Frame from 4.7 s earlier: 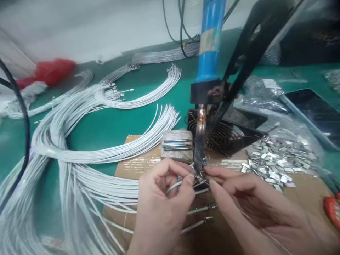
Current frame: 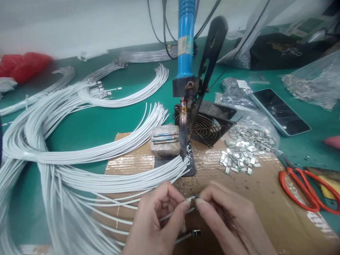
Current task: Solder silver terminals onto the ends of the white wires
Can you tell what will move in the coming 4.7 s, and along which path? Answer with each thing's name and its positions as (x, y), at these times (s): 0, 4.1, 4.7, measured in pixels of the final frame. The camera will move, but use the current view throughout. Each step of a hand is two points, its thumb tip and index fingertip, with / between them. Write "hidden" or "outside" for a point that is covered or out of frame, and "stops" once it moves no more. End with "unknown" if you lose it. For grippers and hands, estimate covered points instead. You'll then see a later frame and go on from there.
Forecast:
white wire: (168, 216) (161, 212) (161, 213)
silver terminal: (195, 200) hidden (187, 202)
left hand: (198, 199)/(184, 214) (189, 191)/(178, 211) (195, 196)/(177, 210)
right hand: (188, 195)/(199, 216) (207, 208)/(202, 202) (187, 206)/(181, 201)

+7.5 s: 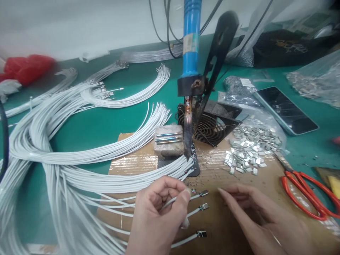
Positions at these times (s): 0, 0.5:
thin solder wire: (275, 239) (256, 217)
silver terminal: (193, 191) (202, 195)
left hand: (193, 190)/(188, 196) (198, 199)/(191, 204)
right hand: (222, 194)/(224, 195) (199, 190)/(205, 194)

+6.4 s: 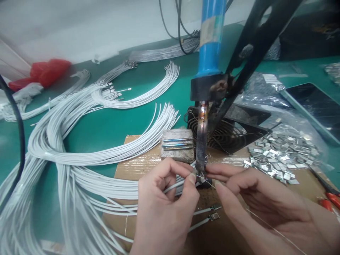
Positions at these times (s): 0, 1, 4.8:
thin solder wire: (260, 220) (260, 221) outside
left hand: (194, 178)/(194, 184) (197, 180)/(194, 187) (217, 247)/outside
right hand: (211, 183)/(223, 204) (210, 184)/(220, 200) (259, 214)/(252, 225)

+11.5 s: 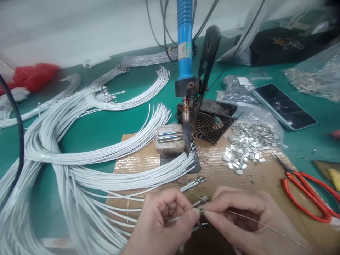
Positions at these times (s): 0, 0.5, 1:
thin solder wire: (258, 222) (253, 219) (249, 216)
white wire: (175, 219) (176, 215) (176, 212)
silver terminal: (202, 210) (201, 204) (201, 198)

